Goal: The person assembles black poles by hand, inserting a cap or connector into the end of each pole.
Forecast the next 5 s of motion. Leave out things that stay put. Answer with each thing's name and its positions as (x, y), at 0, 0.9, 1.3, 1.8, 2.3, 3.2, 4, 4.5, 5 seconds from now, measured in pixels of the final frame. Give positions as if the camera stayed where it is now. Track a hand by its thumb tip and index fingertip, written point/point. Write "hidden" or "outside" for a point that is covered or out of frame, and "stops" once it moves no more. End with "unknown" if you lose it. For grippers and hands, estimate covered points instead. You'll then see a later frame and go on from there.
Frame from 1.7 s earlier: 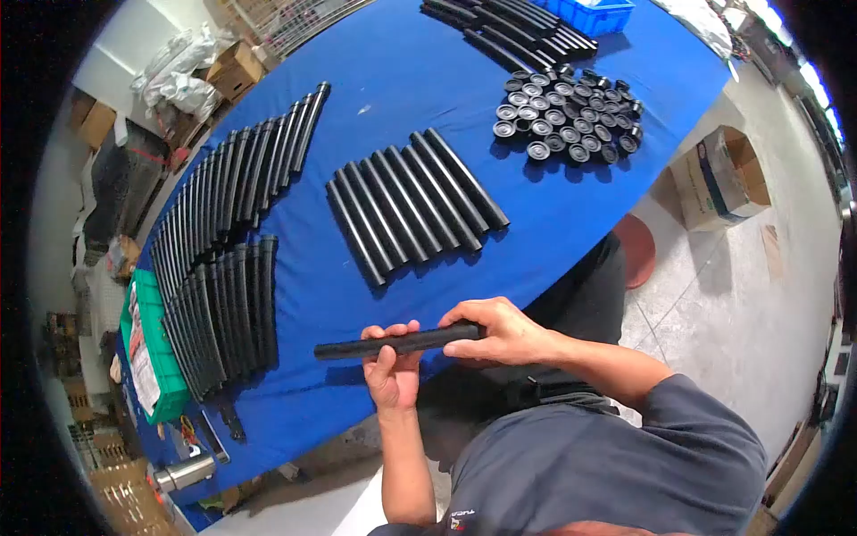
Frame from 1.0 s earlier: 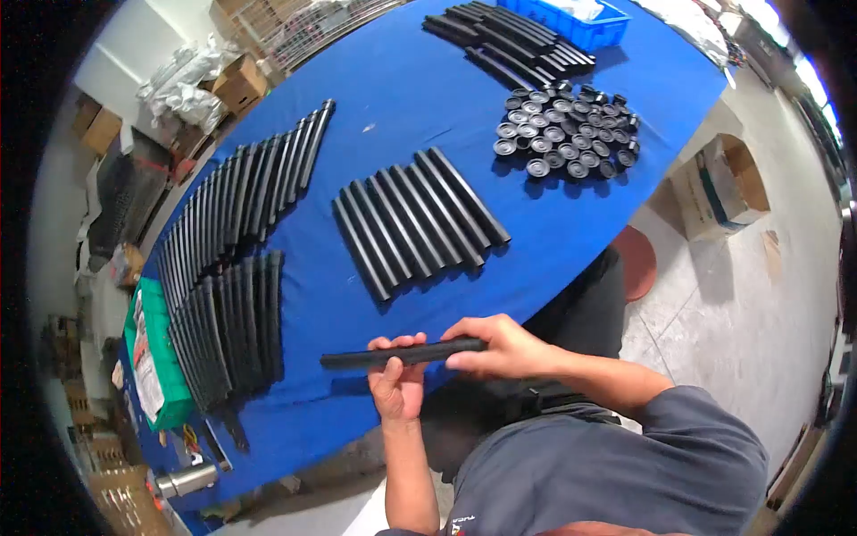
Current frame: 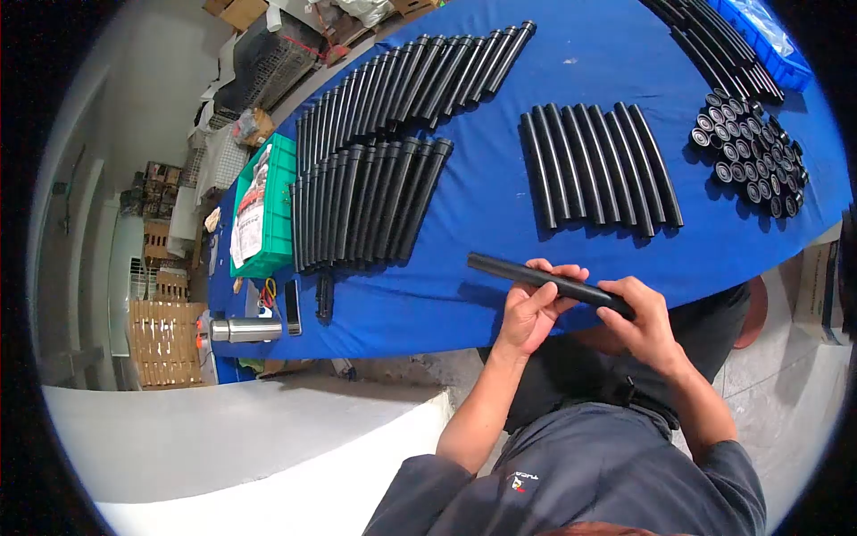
black pole with end cap: (552, 281) (559, 285) (557, 284) (571, 286) stops

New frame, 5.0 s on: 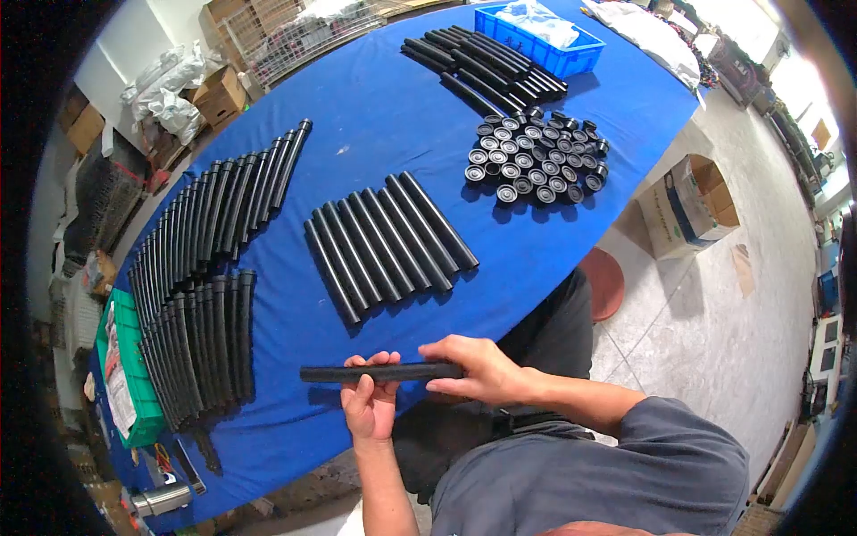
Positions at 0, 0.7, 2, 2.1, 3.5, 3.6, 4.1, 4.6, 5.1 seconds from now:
black pole with end cap: (382, 373) (405, 365) (306, 154) (307, 153) (302, 164) stops
black pole: (332, 272) (332, 272) (332, 272) (332, 272) (308, 290) (308, 288) (309, 290) (308, 293) (332, 394)
round black cap: (506, 193) (506, 193) (506, 193) (506, 193) (507, 193) (506, 191) (513, 248) stops
left hand: (365, 377)/(358, 359) (390, 389)/(385, 363) (306, 167)/(292, 158) (307, 169)/(291, 159) (316, 291)/(294, 284) (315, 291)/(294, 285) (317, 293)/(296, 285) (319, 300)/(293, 287) (323, 409)/(316, 379)
right hand: (432, 383)/(420, 354) (453, 356)/(444, 342) (500, 250)/(502, 246) (501, 249)/(502, 246) (506, 209)/(507, 179) (505, 209)/(504, 182) (509, 263)/(512, 234) (427, 363)/(423, 354) (428, 362)/(414, 338)

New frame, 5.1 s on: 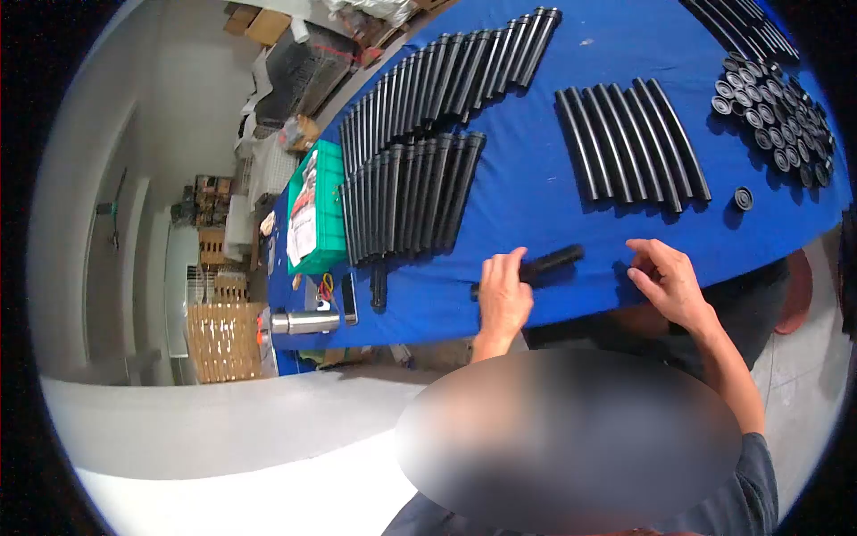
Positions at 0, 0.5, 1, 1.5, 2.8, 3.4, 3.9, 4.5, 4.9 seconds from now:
black pole: (529, 271) (618, 274) (645, 272) (657, 261) (651, 264) (659, 263) (623, 258) (605, 263) (580, 248)
left hand: (515, 282)/(521, 250) (595, 285)/(594, 257) (595, 294)/(595, 264) (604, 285)/(606, 255) (609, 281)/(606, 259) (612, 282)/(615, 251) (606, 281)/(602, 262) (600, 276)/(602, 243) (588, 255)/(587, 235)
right hand: (634, 275)/(631, 246) (634, 300)/(631, 255) (653, 290)/(641, 256) (663, 278)/(650, 248) (650, 287)/(641, 252) (657, 280)/(648, 255) (649, 300)/(647, 243) (634, 286)/(633, 262) (732, 210)/(741, 170)

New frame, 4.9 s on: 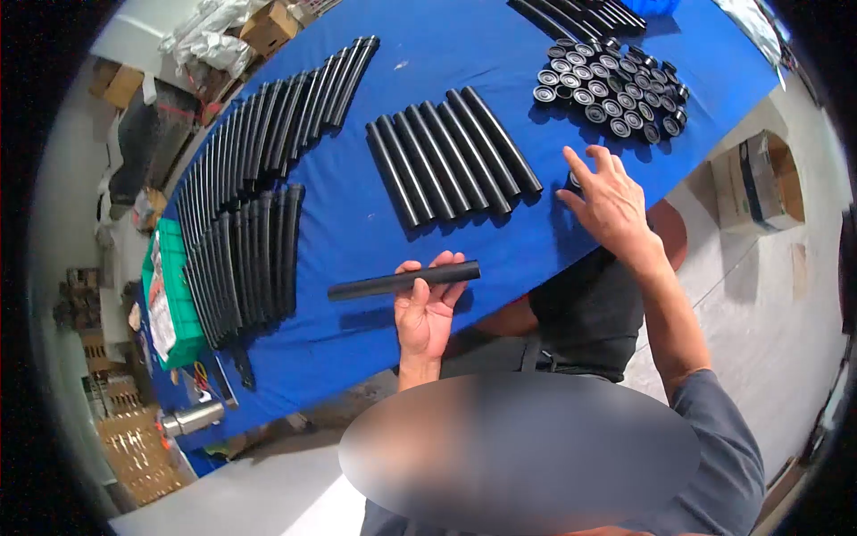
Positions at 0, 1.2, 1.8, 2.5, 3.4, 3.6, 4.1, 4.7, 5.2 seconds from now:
round black cap: (577, 178) (492, 269) (495, 270) (502, 275) (493, 281) (493, 289) (504, 274) (502, 279) (510, 272)
right hand: (569, 191)/(571, 150) (477, 284)/(471, 259) (479, 289)/(478, 261) (475, 295)/(470, 262) (471, 299)/(468, 271) (471, 305)/(467, 276) (476, 296)/(471, 276) (469, 298)/(465, 276) (479, 292)/(477, 273)

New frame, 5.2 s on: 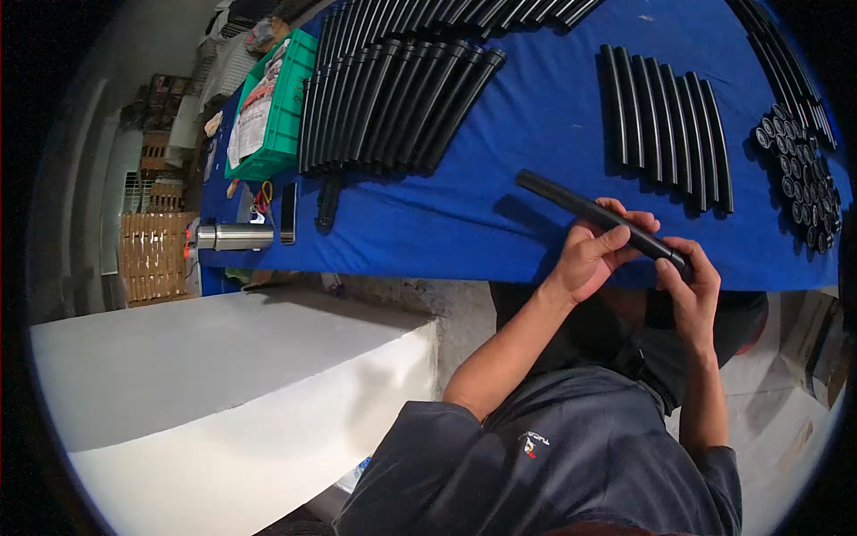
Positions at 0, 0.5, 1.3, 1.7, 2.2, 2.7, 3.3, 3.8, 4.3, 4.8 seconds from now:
black pole: (604, 218) (603, 217) (604, 219) (609, 222) (611, 222) (615, 221) (623, 229) (619, 229) (622, 226) (648, 223)
round black cap: (682, 264) (680, 266) (681, 266) (684, 276) (678, 279) (682, 280) (681, 282) (682, 277) (680, 274) (710, 270)
left hand: (624, 227)/(622, 209) (620, 223)/(618, 206) (615, 223)/(615, 206) (623, 231)/(619, 207) (623, 232)/(621, 210) (626, 232)/(623, 207) (625, 233)/(627, 210) (624, 235)/(626, 213) (625, 233)/(626, 213) (638, 277)/(640, 262)
right hand: (659, 264)/(664, 246) (662, 260)/(670, 238) (660, 265)/(670, 241) (655, 285)/(665, 254) (659, 279)/(672, 253) (664, 279)/(675, 256) (665, 280)/(680, 250) (672, 274)/(670, 258) (667, 281)/(682, 258) (702, 262)/(697, 251)

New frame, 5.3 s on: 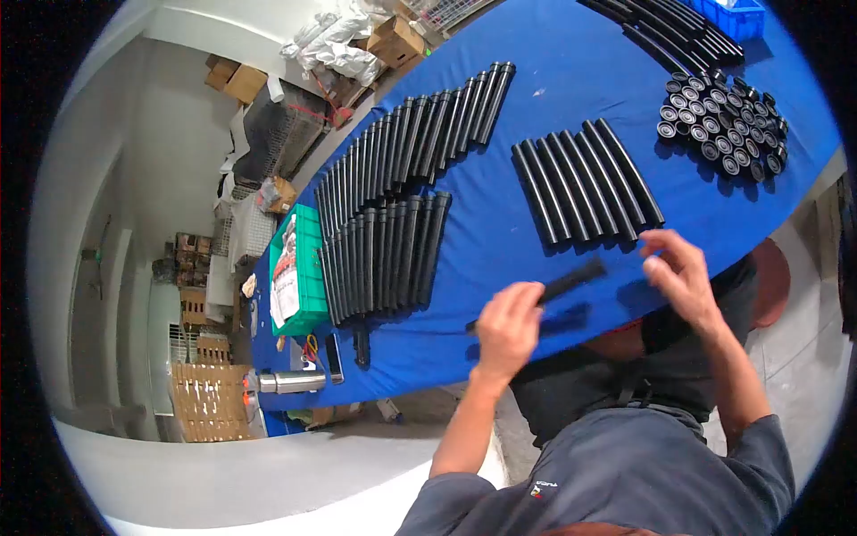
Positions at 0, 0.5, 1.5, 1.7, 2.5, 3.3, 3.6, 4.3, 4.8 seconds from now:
black pole: (537, 296) (446, 243) (444, 252) stops
black pole: (536, 194) (536, 194) (536, 194) (536, 194) (536, 194) (487, 233) (499, 305) (576, 326) (547, 312)
round black cap: (596, 268) (463, 194) (456, 197) stops
round black cap: (667, 130) (667, 130) (667, 130) (664, 127) (692, 192) stops
left hand: (539, 307)/(538, 287) (456, 240)/(444, 228) (503, 192)/(497, 185) (504, 193)/(498, 187) (528, 190)/(511, 181) (493, 226)/(481, 207) (505, 311)/(507, 287) (570, 347)/(566, 320) (550, 324)/(547, 298)
right hand: (646, 264)/(644, 239) (673, 219)/(673, 214) (671, 213)/(672, 197) (668, 154)/(650, 117) (689, 209)/(689, 175) (636, 282)/(638, 272) (619, 304)/(619, 283) (606, 330)/(600, 305) (595, 349)/(593, 297)

